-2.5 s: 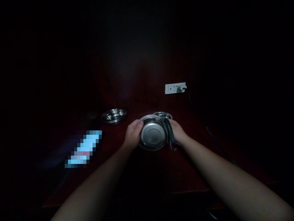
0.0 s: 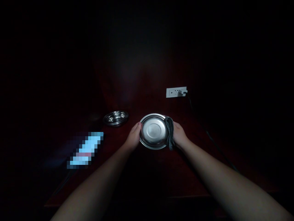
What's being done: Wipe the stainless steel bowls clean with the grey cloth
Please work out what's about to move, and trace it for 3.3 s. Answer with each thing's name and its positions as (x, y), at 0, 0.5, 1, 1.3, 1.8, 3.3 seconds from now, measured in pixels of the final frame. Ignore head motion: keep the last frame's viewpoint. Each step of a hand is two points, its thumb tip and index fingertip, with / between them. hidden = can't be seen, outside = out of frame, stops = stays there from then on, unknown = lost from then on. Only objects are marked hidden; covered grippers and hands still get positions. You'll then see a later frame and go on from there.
stainless steel bowl: (154, 131) (156, 143) (157, 131) (160, 123) (159, 125) (159, 126)
grey cloth: (170, 132) (170, 136) (173, 130) (177, 126) (175, 128) (175, 127)
right hand: (167, 120)/(165, 126) (163, 125)/(161, 130) (170, 118)/(168, 122) (173, 117)/(172, 121) (172, 119)/(171, 122) (172, 117)/(169, 121)

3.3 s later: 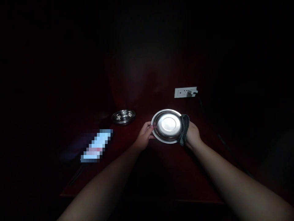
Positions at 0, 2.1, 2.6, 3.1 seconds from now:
stainless steel bowl: (168, 126) (163, 138) (163, 138) (166, 129)
grey cloth: (184, 129) (179, 135) (179, 135) (183, 130)
right hand: (182, 118)/(179, 122) (173, 124)/(173, 127) (173, 123)/(172, 128) (181, 118)/(177, 124)

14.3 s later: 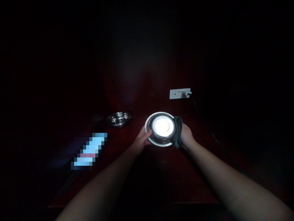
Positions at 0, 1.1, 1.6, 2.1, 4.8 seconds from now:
stainless steel bowl: (161, 129) (160, 132) (160, 130) (159, 140) (164, 128)
grey cloth: (178, 131) (176, 133) (175, 133) (175, 137) (180, 129)
left hand: (152, 130)/(153, 125) (147, 127)/(150, 126) (149, 129)/(151, 124) (149, 128)/(153, 127) (146, 126)/(152, 127)
right hand: (174, 120)/(172, 124) (173, 121)/(170, 125) (173, 121)/(170, 127) (168, 124)/(166, 129) (175, 120)/(174, 122)

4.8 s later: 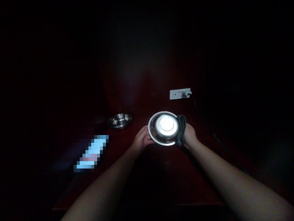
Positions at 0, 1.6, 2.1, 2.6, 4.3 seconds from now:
stainless steel bowl: (165, 128) (162, 137) (162, 138) (164, 129) (164, 130)

